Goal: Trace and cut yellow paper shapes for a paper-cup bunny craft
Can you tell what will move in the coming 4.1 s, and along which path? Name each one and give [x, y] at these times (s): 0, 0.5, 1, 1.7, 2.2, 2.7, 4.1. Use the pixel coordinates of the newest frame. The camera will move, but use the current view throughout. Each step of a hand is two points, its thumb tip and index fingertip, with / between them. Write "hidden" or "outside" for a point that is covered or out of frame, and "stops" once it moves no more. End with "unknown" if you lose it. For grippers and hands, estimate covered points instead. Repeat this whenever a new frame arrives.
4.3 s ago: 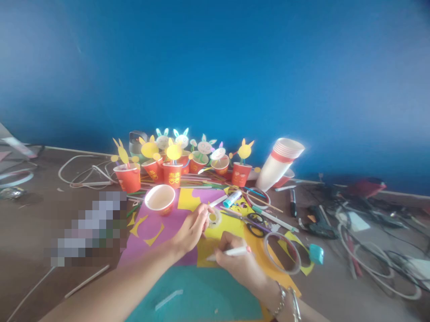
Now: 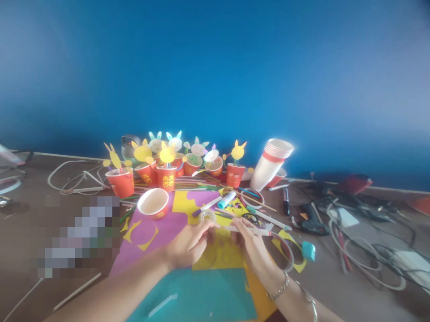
white marker with red end: [249, 230] [253, 229] [253, 250] [250, 254] [249, 255] [254, 251] [251, 256]
left hand: [205, 237]/[221, 229] [207, 233]/[220, 225] [207, 231]/[219, 223] stops
right hand: [233, 221]/[237, 233] [235, 224]/[240, 235] [237, 248]/[243, 254] [235, 252]/[242, 257] [233, 252]/[239, 258] [239, 251]/[244, 254] [237, 254]/[242, 258]

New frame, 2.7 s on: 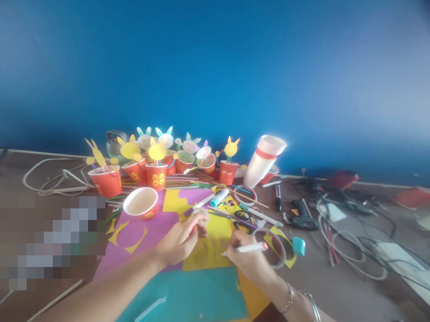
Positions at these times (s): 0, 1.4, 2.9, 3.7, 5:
left hand: [199, 229]/[211, 222] [199, 229]/[210, 223] [199, 229]/[209, 222] [200, 230]/[210, 223] [201, 239]/[216, 230]
right hand: [230, 249]/[236, 252] [229, 252]/[233, 256] [229, 253]/[233, 257] [228, 252]/[234, 255] [223, 242]/[233, 249]

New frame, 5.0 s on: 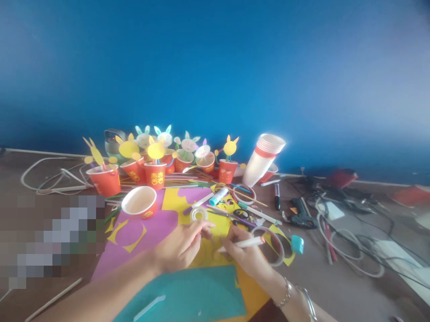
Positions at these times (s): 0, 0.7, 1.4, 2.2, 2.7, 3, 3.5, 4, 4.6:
large yellow paper sheet: [210, 231] [202, 223] stops
left hand: [200, 238]/[215, 229] [196, 242]/[213, 240] [198, 254]/[204, 259] stops

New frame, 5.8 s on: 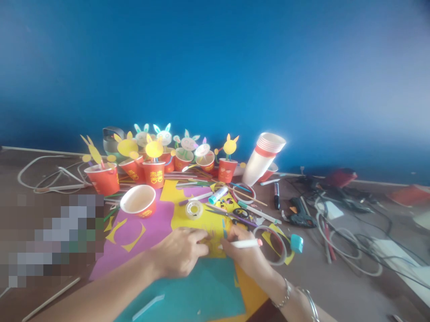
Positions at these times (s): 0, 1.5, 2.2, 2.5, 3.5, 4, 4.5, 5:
white marker with red end: [242, 243] [206, 250] [250, 207] [256, 202] stops
black-handled scissors: [234, 216] [234, 216] [234, 216] [233, 217] [263, 247] [241, 234] [237, 233] [233, 233]
left hand: [197, 252]/[202, 259] [189, 251]/[206, 211] [205, 248]/[203, 251] [198, 258]/[198, 260] [196, 253]/[193, 261] stops
right hand: [224, 242]/[232, 248] [195, 240]/[196, 244] [262, 212]/[241, 193] [245, 222]/[234, 215] [275, 252]/[261, 256] [247, 239]/[239, 242] [243, 239]/[236, 241] [239, 240]/[232, 241]

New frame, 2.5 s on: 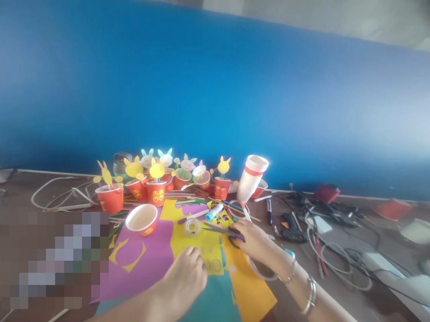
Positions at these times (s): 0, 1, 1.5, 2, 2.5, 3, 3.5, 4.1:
black-handled scissors: [228, 233] [254, 260] [235, 249] [232, 248] [228, 248] [225, 246] [236, 289] [206, 281]
left hand: [196, 276]/[196, 278] [194, 269]/[191, 277] [194, 271]/[193, 274] [193, 273]/[194, 274] [193, 272]/[194, 275] [189, 266]/[188, 272] [193, 266]/[190, 275] [193, 277]/[193, 283]
right hand: [240, 238]/[230, 231] [264, 263]/[255, 270] [241, 254]/[235, 258] [238, 254]/[232, 257] [234, 255]/[228, 257] [233, 255]/[228, 255] [240, 300]/[245, 319] [193, 297]/[195, 308]

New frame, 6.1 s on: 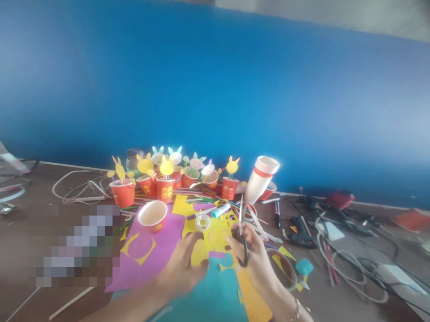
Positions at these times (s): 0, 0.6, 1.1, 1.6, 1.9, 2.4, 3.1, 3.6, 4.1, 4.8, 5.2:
black-handled scissors: [241, 233] [216, 239] [213, 243] [213, 244] [212, 243] [228, 235] [220, 241] stops
small yellow paper piece with traced shapes: [215, 241] [200, 215] [207, 221] [208, 222] [207, 222] [212, 228] [210, 228] [211, 227] stops
left hand: [203, 258]/[207, 238] [198, 215]/[198, 219] [205, 222]/[203, 226] [205, 224]/[204, 229] [206, 223]/[203, 228] [210, 226]/[210, 227] [208, 220]/[207, 231] [213, 227]/[207, 239] [215, 228]/[211, 235] [215, 227]/[206, 240] [215, 226]/[206, 239]
right hand: [227, 237]/[232, 233] [209, 244]/[212, 250] [205, 248]/[210, 254] [205, 248]/[209, 255] [206, 245]/[210, 255] [218, 235]/[221, 235] [212, 243]/[210, 239] [209, 247]/[208, 246] [209, 248]/[209, 246] [211, 245]/[213, 254] [213, 243]/[213, 253]

